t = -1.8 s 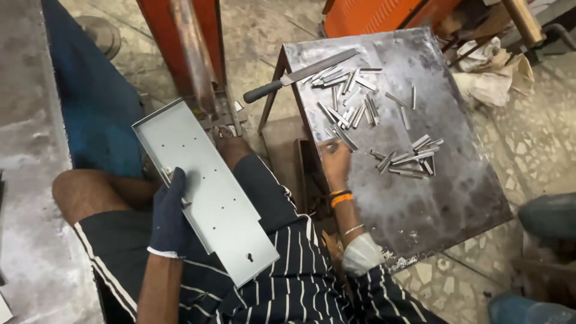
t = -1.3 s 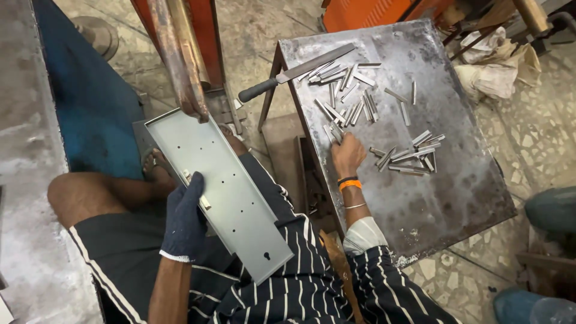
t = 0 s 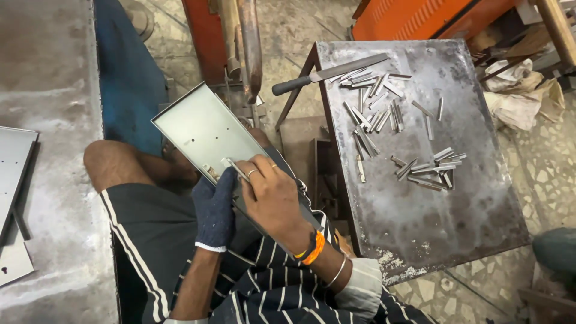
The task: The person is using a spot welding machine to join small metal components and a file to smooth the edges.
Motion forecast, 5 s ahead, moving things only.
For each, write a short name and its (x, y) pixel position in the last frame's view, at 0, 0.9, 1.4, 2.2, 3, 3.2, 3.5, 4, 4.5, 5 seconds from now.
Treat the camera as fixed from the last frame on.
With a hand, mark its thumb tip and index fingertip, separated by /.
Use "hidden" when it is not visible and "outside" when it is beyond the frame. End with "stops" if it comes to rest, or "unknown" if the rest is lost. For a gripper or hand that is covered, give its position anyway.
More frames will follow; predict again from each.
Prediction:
grey perforated metal plate: (225, 162) (229, 165) (236, 153) (240, 155) (224, 110) (221, 110) (224, 118) (183, 158) (77, 267) outside
small flat metal spacer bar: (241, 172) (270, 155) (274, 137) (276, 140) (272, 132) (269, 130) (257, 140) (235, 158) (184, 203) (140, 241)
small metal angle strip: (229, 167) (254, 136) (260, 117) (262, 121) (248, 78) (244, 76) (247, 88) (201, 126) (116, 246) outside
left hand: (229, 173)/(234, 171) (236, 168)/(232, 158) (231, 142)/(232, 132) (234, 141)/(234, 129) (222, 89)/(222, 77) (216, 86)/(218, 75) (217, 99)/(217, 87) (178, 155)/(171, 134) (65, 268)/(60, 269) outside
right hand: (243, 180)/(237, 163) (263, 155)/(264, 128) (264, 133)/(272, 115) (268, 132)/(280, 139) (266, 129)/(269, 94) (262, 127)/(270, 121) (270, 133)/(279, 137) (218, 163)/(231, 147) (141, 252)/(164, 246) (149, 241)/(165, 245)

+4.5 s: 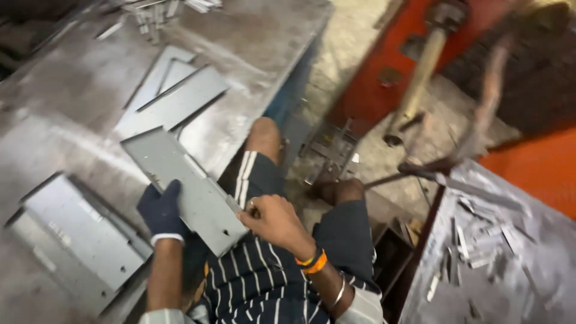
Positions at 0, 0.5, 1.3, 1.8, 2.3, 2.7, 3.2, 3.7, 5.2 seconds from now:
grey perforated metal plate: (186, 189) (95, 226) (77, 213) (77, 213) (77, 213) (77, 213) hidden hidden hidden
grey perforated metal plate: (176, 101) (176, 101) (187, 99) (215, 136) (202, 101) (304, 157) (335, 183) (339, 193) (358, 200)
grey perforated metal plate: (176, 76) (176, 76) (176, 76) (205, 166) (223, 154) stops
grey perforated metal plate: (153, 83) (153, 83) (153, 83) (187, 115) (186, 119) stops
small flat metal spacer bar: (295, 203) (241, 205) (258, 205) (258, 202) (290, 175) (339, 178) (357, 189) (355, 198) (363, 211)
small metal angle strip: (216, 193) (107, 204) (92, 202) (92, 202) (92, 202) hidden hidden hidden hidden
left hand: (176, 183)/(170, 181) (85, 226)/(51, 231) (187, 114)/(160, 96) (207, 132)/(197, 130) (199, 123)/(202, 119) (288, 170)/(292, 154) (316, 197)/(319, 172) (320, 179)/(329, 173) (344, 196)/(345, 193)
right hand: (240, 215)/(253, 222) (247, 210)/(252, 221) (262, 208)/(267, 215) (262, 203)/(266, 212) (297, 184)/(292, 180) (341, 184)/(337, 184) (339, 185)/(336, 184) (343, 191)/(343, 195) (354, 208)/(365, 209)

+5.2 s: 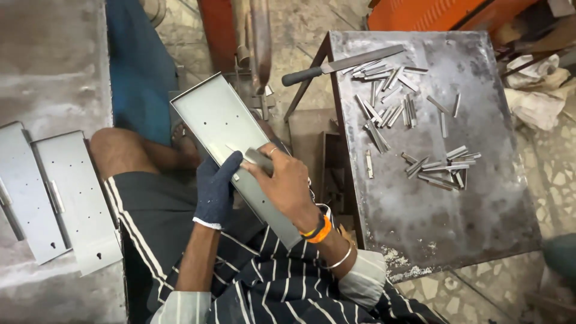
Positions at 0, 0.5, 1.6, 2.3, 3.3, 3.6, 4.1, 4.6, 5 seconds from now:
grey perforated metal plate: (236, 157) (235, 162) (239, 148) (249, 149) (241, 103) (240, 91) (232, 92) (235, 112) (201, 131)
small flat metal spacer bar: (258, 160) (249, 163) (286, 140) (285, 129) (295, 136) (292, 130) (285, 130) hidden hidden
small metal angle strip: (236, 151) (234, 153) (272, 117) (274, 113) (278, 84) (276, 73) (268, 75) (270, 94) (237, 101)
left hand: (237, 157)/(239, 151) (237, 160)/(238, 154) (249, 148)/(240, 133) (245, 137)/(241, 123) (230, 89)/(228, 63) (233, 95)/(223, 55) (228, 100)/(221, 61) (231, 109)/(223, 74) (204, 127)/(193, 98)
right hand: (246, 164)/(260, 157) (246, 159)/(248, 154) (280, 135)/(284, 108) (277, 125)/(287, 130) (287, 134)/(287, 90) (282, 125)/(287, 80) (277, 129)/(280, 83) (275, 138)/(279, 96) (252, 159)/(252, 121)

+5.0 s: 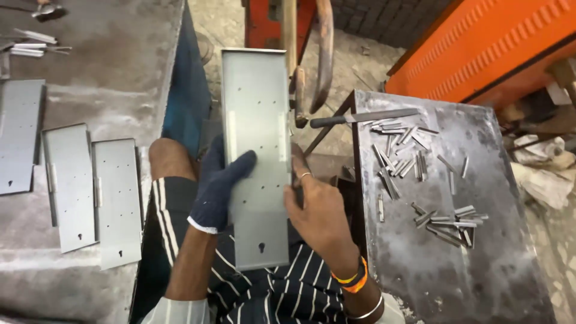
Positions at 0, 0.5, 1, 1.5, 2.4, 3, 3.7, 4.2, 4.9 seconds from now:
grey perforated metal plate: (257, 157) (190, 177) (82, 295) outside hidden hidden hidden hidden hidden
grey perforated metal plate: (117, 203) (117, 203) (117, 203) (117, 203) (112, 171) (275, 195) (266, 189) (272, 184) (276, 187)
small flat metal spacer bar: hidden hidden (184, 230) (184, 236) (254, 192) (402, 180) (408, 181) (289, 181) (296, 177)
small metal angle strip: (283, 137) (219, 153) hidden hidden hidden hidden hidden hidden hidden
small metal angle strip: hidden hidden hidden hidden hidden hidden (400, 184) (279, 172) (284, 179)
left hand: (253, 155)/(246, 130) (192, 172)/(181, 157) (67, 291)/(59, 299) (11, 292)/outside (89, 163)/(90, 167) (269, 177)/(271, 172) (264, 176)/(261, 168) (270, 181)/(271, 181) (279, 184)/(277, 175)
right hand: (288, 187)/(293, 155) (228, 172)/(242, 179) (188, 235)/(203, 234) (188, 243)/(201, 240) (256, 194)/(256, 192) (389, 178)/(401, 178) (400, 179)/(408, 182) (289, 182)/(291, 175) (296, 178)/(299, 175)

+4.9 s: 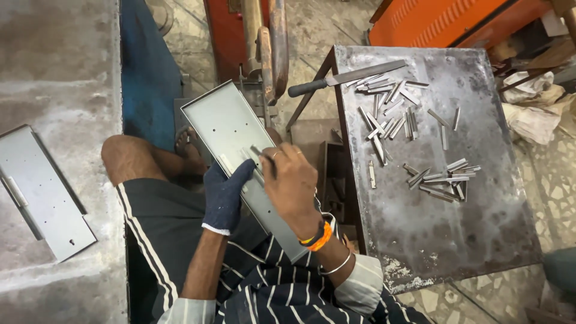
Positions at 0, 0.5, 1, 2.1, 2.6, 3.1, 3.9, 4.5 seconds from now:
grey perforated metal plate: (247, 169) (244, 166) (252, 159) (259, 137) (248, 91) (252, 115) (76, 242) outside
small flat metal spacer bar: (262, 157) (278, 158) (289, 153) (297, 135) (294, 124) (242, 158) (164, 208) (164, 219)
small metal angle strip: (249, 160) (268, 144) (276, 130) (286, 106) (276, 68) (280, 102) (106, 201) outside
left hand: (248, 165)/(246, 156) (242, 164)/(240, 157) (251, 169)/(241, 145) (253, 133)/(249, 108) (243, 85)/(240, 64) (246, 109)/(241, 92) (93, 226)/(80, 221) outside
right hand: (262, 158)/(266, 154) (270, 159)/(277, 142) (281, 151)/(288, 126) (287, 135)/(295, 126) (286, 122)/(290, 92) (286, 146)/(296, 147) (171, 220)/(187, 219) (170, 224)/(186, 225)

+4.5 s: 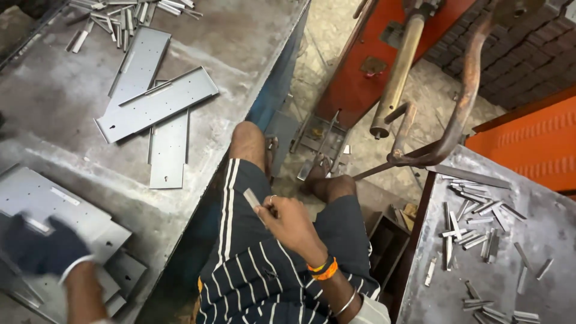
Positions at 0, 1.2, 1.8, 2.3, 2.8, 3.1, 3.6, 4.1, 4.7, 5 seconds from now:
grey perforated metal plate: (56, 221) (89, 211) hidden hidden hidden hidden hidden hidden hidden hidden
grey perforated metal plate: (157, 104) (188, 134) (290, 161) (346, 209) (353, 208) (344, 200) (339, 206) (341, 210) (373, 201) (388, 199)
small flat metal spacer bar: (254, 202) (267, 199) (380, 208) (453, 252) (448, 237) (348, 212) (369, 206) (378, 219) (402, 218) (418, 208)
small metal angle strip: hidden hidden hidden (448, 239) (394, 216) (347, 195) (355, 204) (372, 204) (400, 193) (419, 185)
left hand: (75, 217)/(56, 214) (207, 146)/(166, 110) (284, 151)/(283, 144) (344, 191)/(344, 185) (346, 194)/(345, 188) (340, 199)/(339, 195) (336, 205)/(335, 197) (336, 205)/(335, 196) (365, 204)/(360, 186) (381, 187)/(379, 174)
right hand: (257, 209)/(266, 216) (272, 206)/(279, 212) (381, 204)/(382, 199) (449, 246)/(461, 254) (436, 226)/(439, 228) (348, 214)/(356, 210) (367, 205)/(370, 206) (373, 213)/(389, 204) (395, 212)/(410, 193) (413, 199)/(425, 183)

